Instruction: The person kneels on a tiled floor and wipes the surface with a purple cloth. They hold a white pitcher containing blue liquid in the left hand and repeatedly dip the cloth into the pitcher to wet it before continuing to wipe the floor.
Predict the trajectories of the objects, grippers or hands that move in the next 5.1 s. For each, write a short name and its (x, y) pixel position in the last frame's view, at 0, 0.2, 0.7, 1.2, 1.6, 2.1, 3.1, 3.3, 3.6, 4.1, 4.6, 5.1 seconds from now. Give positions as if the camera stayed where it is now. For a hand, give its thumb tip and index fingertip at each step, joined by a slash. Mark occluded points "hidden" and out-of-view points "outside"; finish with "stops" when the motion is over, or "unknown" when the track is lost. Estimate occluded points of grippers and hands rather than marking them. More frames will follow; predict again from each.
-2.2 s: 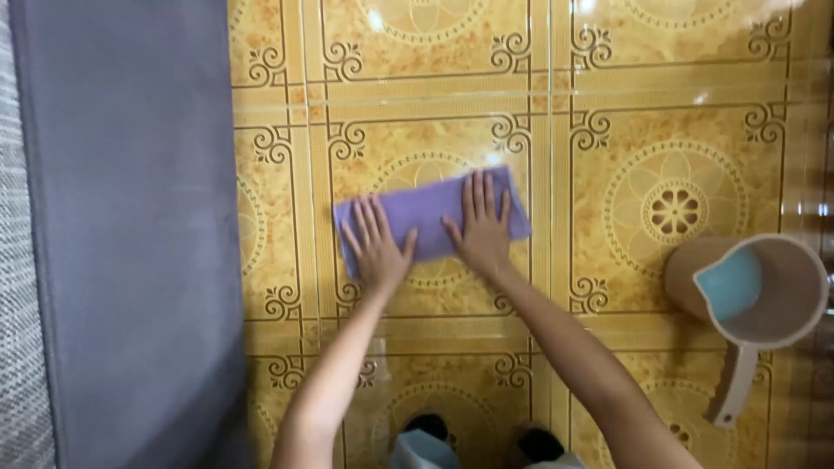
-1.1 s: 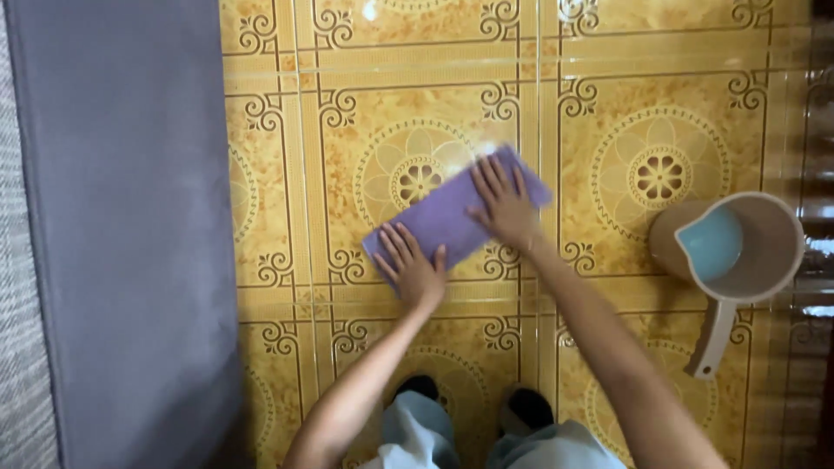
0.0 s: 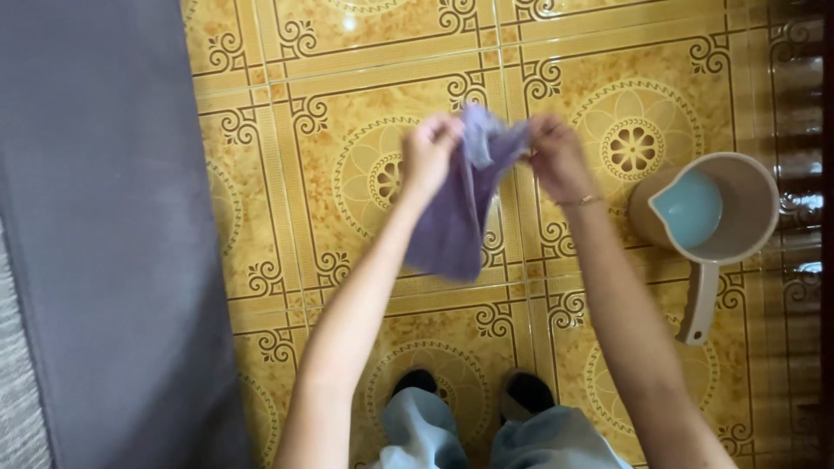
purple cloth: (464, 193) (488, 98) (456, 207) (456, 229) (463, 150) (483, 188) (480, 168) (485, 183) (521, 106) (452, 117) (399, 94) (427, 71)
left hand: (461, 123)/(462, 123) (366, 50)/(380, 42) (388, 279)/(395, 274) (400, 248)/(392, 241) (370, 151)/(368, 143) (420, 157)/(416, 160) (442, 214)/(411, 184) (438, 212)/(393, 149) (433, 218)/(391, 150) (433, 216)/(390, 147) (431, 200)/(380, 147) (361, 244)/(304, 200)
right hand: (522, 124)/(530, 127) (601, 57)/(617, 62) (549, 265)/(543, 261) (514, 223)/(519, 220) (550, 147)/(555, 114) (524, 150)/(535, 149) (438, 162)/(469, 125) (446, 191)/(452, 149) (482, 106)/(501, 66) (419, 126)/(416, 94) (363, 92)/(368, 58) (391, 66)/(399, 30)

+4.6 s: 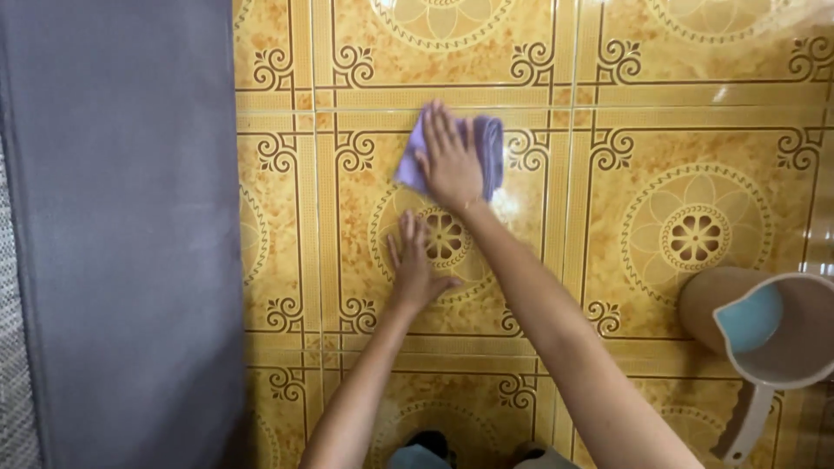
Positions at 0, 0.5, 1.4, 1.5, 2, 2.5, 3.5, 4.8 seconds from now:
purple cloth: (451, 156) (486, 137) (365, 155) (358, 184) (559, 245) (386, 245) (578, 290) (529, 205)
left hand: (473, 286)/(424, 215) (387, 307)/(333, 256) (382, 304)/(333, 252) (386, 310)/(331, 252) (357, 290)/(331, 249) (318, 292)/(311, 264) (444, 283)/(447, 254) (369, 318)/(375, 298)
right hand: (413, 151)/(423, 112) (447, 126)/(463, 88) (331, 161)/(329, 125) (319, 200)/(312, 160) (524, 240)/(535, 203) (346, 250)/(345, 214) (537, 287)/(537, 250) (489, 202)/(498, 163)

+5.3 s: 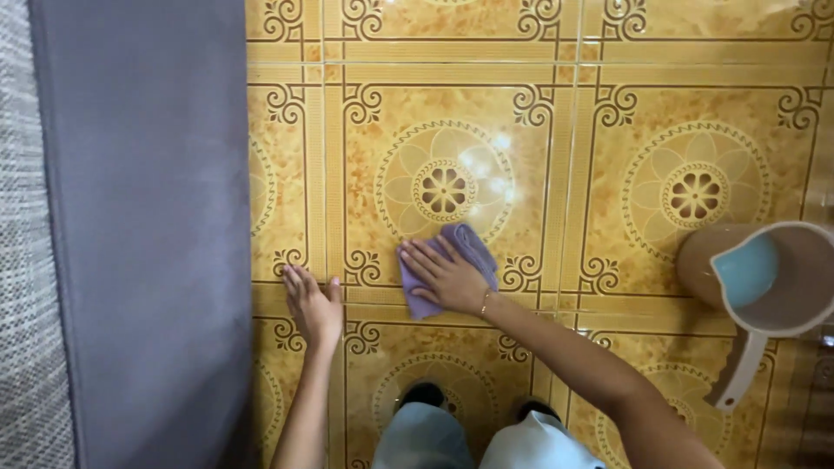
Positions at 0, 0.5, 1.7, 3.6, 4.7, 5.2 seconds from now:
purple cloth: (447, 270) (416, 213) (314, 232) (400, 108) (484, 184) (579, 291)
left hand: (335, 281)/(296, 267) (360, 313)/(296, 266) (362, 319)/(305, 276) (339, 303)/(293, 269) (353, 314)/(294, 266) (323, 250)/(318, 260)
right hand: (408, 292)/(400, 255) (384, 239)/(379, 204) (279, 254)/(265, 224) (444, 94)/(406, 68) (454, 200)/(453, 168) (536, 294)/(543, 260)

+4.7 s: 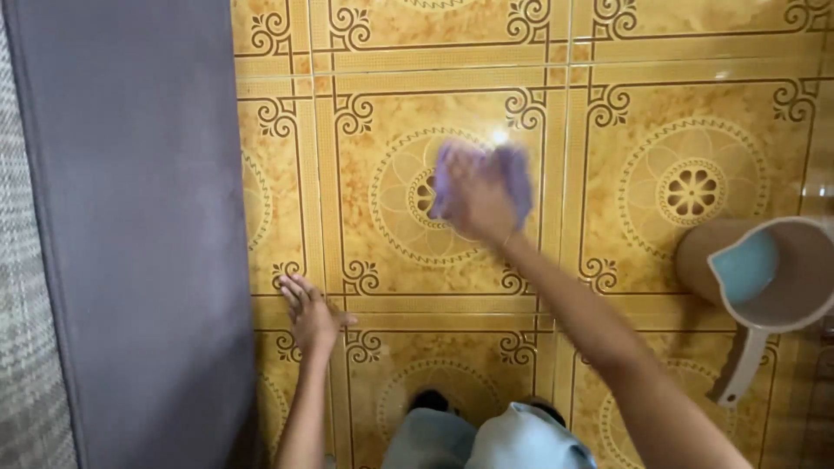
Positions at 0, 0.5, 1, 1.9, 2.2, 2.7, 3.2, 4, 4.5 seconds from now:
purple cloth: (482, 185) (581, 290) (590, 284) (814, 306) outside (817, 260) (689, 262) (667, 277) (800, 97)
white long-handled pitcher: (766, 274) (766, 274) (766, 274) (766, 274) (735, 268) (585, 257) (457, 243) stops
left hand: (356, 321)/(295, 276) (323, 258)/(318, 269) (564, 263)/(564, 252) (812, 415)/(751, 356) (771, 371)/(739, 349) (587, 336)/(567, 319) (469, 316)/(459, 312) (470, 334)/(445, 309) (469, 329)/(444, 308)
right hand: (453, 202)/(451, 170) (537, 295)/(543, 260) (564, 292)/(553, 271) (762, 286)/(752, 278) outside (781, 241)/(795, 221) (643, 268)/(649, 228) (626, 296)/(616, 269) (766, 93)/(763, 58)

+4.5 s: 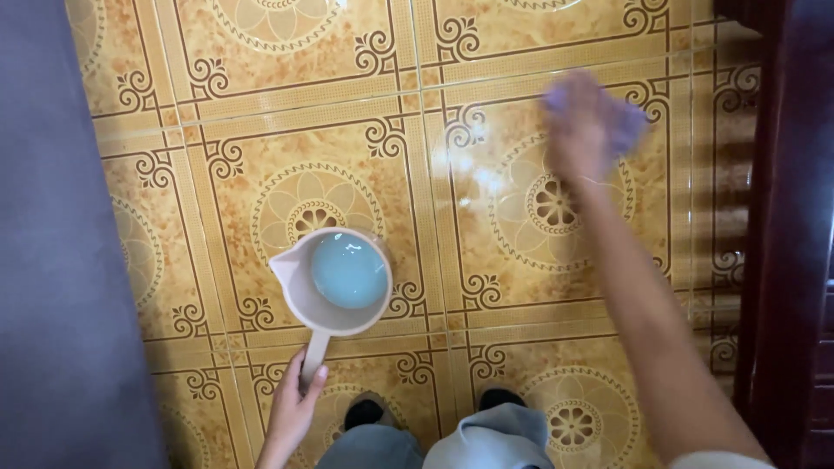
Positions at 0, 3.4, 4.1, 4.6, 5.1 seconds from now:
purple cloth: (597, 120) (599, 174) (424, 91) (543, 139) (386, 304)
white long-handled pitcher: (336, 281) (336, 269) (342, 272) (327, 280) (273, 306)
left hand: (324, 369)/(312, 347) (333, 350)/(331, 333) (335, 351)/(339, 351) (308, 360)/(315, 352) (255, 385)/(262, 385)
right hand: (565, 119)/(561, 83) (584, 171)/(573, 158) (396, 96)/(394, 59) (499, 139)/(505, 103) (364, 334)/(340, 310)

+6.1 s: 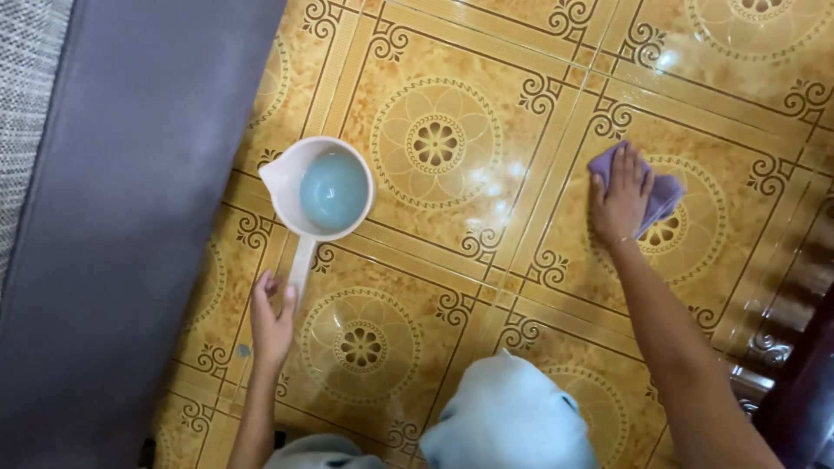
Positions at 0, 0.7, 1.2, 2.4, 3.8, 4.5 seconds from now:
purple cloth: (636, 188) (444, 256) (404, 328) (364, 190) (404, 259) (312, 289)
white long-handled pitcher: (321, 189) (321, 189) (321, 189) (307, 200) (247, 271) (216, 358)
left hand: (295, 289)/(270, 269) (267, 295)/(251, 260) (264, 250)/(272, 235) (291, 302)/(291, 286) (201, 347)/(201, 346) (179, 429)/(178, 425)
right hand: (590, 177)/(613, 148) (432, 254)/(433, 230) (368, 341)/(369, 308) (311, 204)/(317, 205) (366, 261)/(370, 233) (286, 306)/(274, 279)

